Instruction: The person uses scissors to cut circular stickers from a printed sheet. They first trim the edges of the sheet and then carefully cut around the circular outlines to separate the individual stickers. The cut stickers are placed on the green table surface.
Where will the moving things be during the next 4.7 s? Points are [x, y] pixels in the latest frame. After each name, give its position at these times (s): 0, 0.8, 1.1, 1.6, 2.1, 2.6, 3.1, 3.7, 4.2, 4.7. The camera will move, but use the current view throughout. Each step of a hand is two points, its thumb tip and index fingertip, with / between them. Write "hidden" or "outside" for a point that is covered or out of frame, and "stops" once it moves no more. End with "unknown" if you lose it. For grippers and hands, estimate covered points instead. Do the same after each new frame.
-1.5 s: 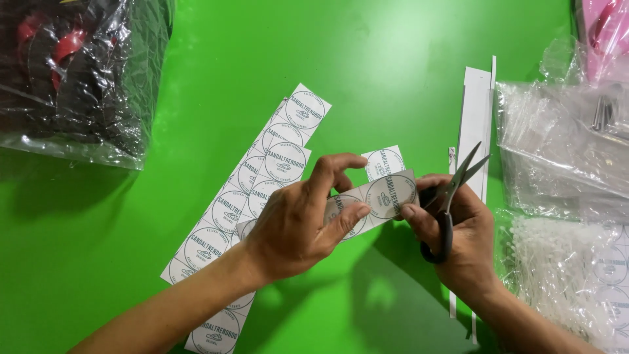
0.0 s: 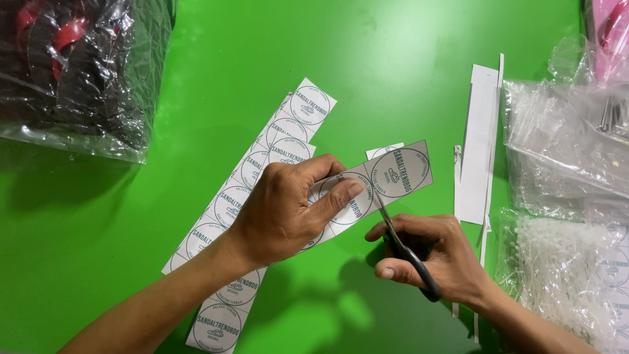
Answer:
short printed sticker strip: [349, 197] [349, 197] [349, 197] [348, 196] [347, 197] [346, 199] [348, 204] [345, 206] [349, 216] [349, 216]
left hand: [358, 189]/[349, 192] [358, 189]/[348, 193] [358, 190]/[350, 193] [358, 188]/[349, 190] [357, 188]/[349, 191] [358, 187]/[349, 196] [362, 192]/[347, 204] [358, 185]/[344, 208] [362, 191]/[344, 215] [363, 193]/[345, 216]
right hand: [377, 267]/[369, 244] [382, 270]/[370, 245] [382, 268]/[372, 246] [378, 262]/[375, 250] [375, 260]/[377, 252] [375, 261]/[376, 251] [374, 259]/[376, 252] [371, 258]/[379, 259] stops

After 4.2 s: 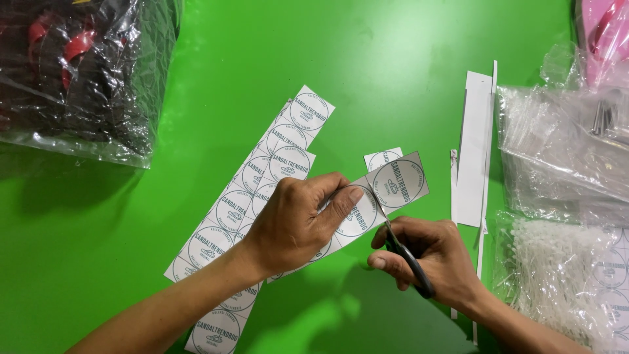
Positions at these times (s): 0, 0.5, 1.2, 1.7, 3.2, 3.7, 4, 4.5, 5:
black-handled scissors: [397, 245] [397, 245] [398, 245] [398, 245] [399, 237] [456, 201] [459, 203] [399, 250] [400, 252]
short printed sticker strip: [347, 218] [347, 219] [348, 223] [348, 224] [342, 227] [360, 204] [356, 188] [345, 175] [358, 192]
left hand: [360, 195]/[342, 218] [360, 196]/[343, 219] [363, 199]/[345, 224] [363, 199]/[343, 225] [364, 199]/[352, 222] [361, 211]/[341, 216] [349, 187]/[341, 193] [337, 173]/[322, 193] [350, 191]/[339, 198]
right hand: [370, 260]/[377, 258] [370, 259]/[379, 262] [371, 260]/[376, 255] [370, 259]/[377, 261] [372, 248]/[379, 254] [416, 210]/[420, 188] [421, 207]/[425, 184] [379, 270]/[372, 252] [378, 270]/[374, 252]

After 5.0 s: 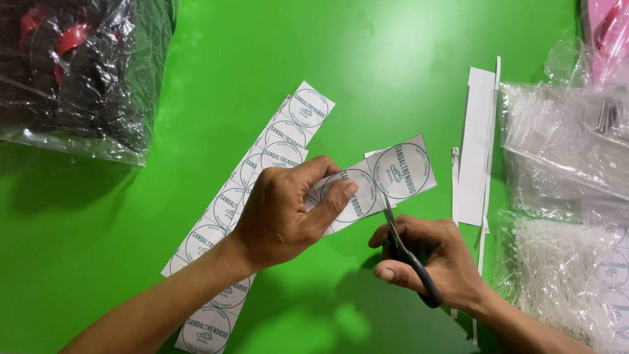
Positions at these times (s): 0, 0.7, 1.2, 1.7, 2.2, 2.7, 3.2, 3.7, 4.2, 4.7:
short printed sticker strip: [359, 190] [361, 192] [361, 193] [360, 192] [360, 192] [360, 192] [359, 193] [363, 198] [363, 198] [367, 203]
left hand: [351, 189]/[340, 196] [352, 189]/[340, 197] [353, 191]/[344, 198] [353, 189]/[343, 198] [353, 190]/[344, 197] [353, 190]/[344, 197] [352, 191]/[344, 199] [357, 195]/[346, 206] [358, 195]/[348, 205] [361, 199]/[349, 212]
right hand: [378, 269]/[374, 251] [378, 271]/[375, 252] [379, 268]/[375, 252] [380, 265]/[377, 252] [377, 263]/[380, 255] [376, 261]/[383, 261] stops

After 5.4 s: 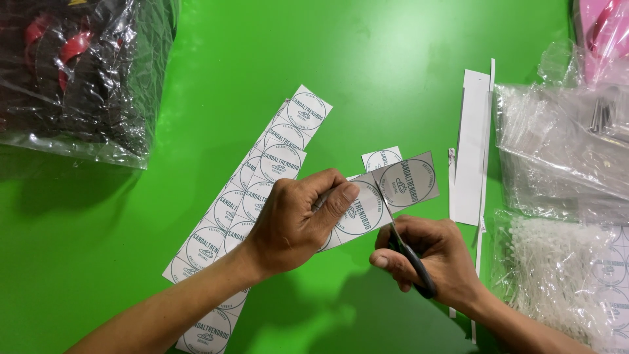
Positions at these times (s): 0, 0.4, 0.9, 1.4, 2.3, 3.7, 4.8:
short printed sticker strip: [364, 204] [366, 212] [366, 212] [365, 213] [364, 210] [351, 152] [374, 185]
left hand: [354, 191]/[340, 214] [359, 198]/[343, 221] [360, 199]/[343, 220] [362, 202]/[343, 221] [361, 198]/[342, 217] [336, 176]/[326, 202] [357, 205]/[351, 222]
right hand: [373, 256]/[385, 266] [376, 258]/[377, 253] [373, 255]/[384, 265] [375, 256]/[383, 261] [372, 250]/[383, 260] [377, 270]/[370, 250] [374, 275]/[369, 255]

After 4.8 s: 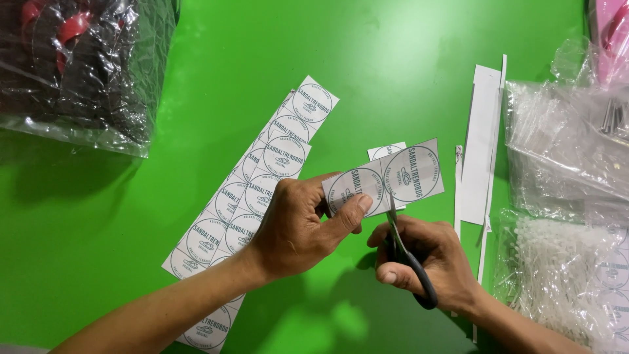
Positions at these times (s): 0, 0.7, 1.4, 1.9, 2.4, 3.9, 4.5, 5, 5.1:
left hand: [366, 200]/[358, 217] [367, 201]/[360, 222] [367, 198]/[358, 225] [367, 201]/[359, 225] [367, 202]/[359, 225] [368, 201]/[360, 225] [367, 199]/[358, 208] [359, 189]/[350, 203] [360, 190]/[348, 203]

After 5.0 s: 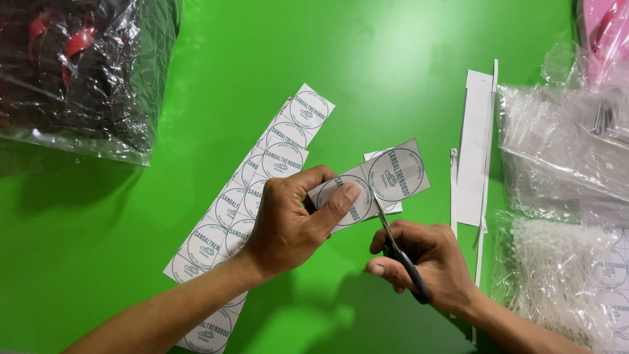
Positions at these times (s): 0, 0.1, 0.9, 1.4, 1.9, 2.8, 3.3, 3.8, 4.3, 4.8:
short printed sticker strip: [369, 185] [369, 185] [369, 186] [372, 193] [372, 193] [368, 202] stops
left hand: [355, 193]/[347, 207] [356, 193]/[344, 206] [355, 193]/[345, 206] [359, 198]/[341, 218] [359, 198]/[342, 217] [356, 195]/[345, 213] stops
right hand: [370, 268]/[375, 259] [371, 268]/[375, 259] [368, 265]/[379, 268] [372, 268]/[375, 259] [371, 266]/[378, 266] [369, 270]/[372, 261] [370, 269]/[373, 262] [367, 266]/[379, 272] [366, 266]/[378, 272] [367, 269]/[374, 268]

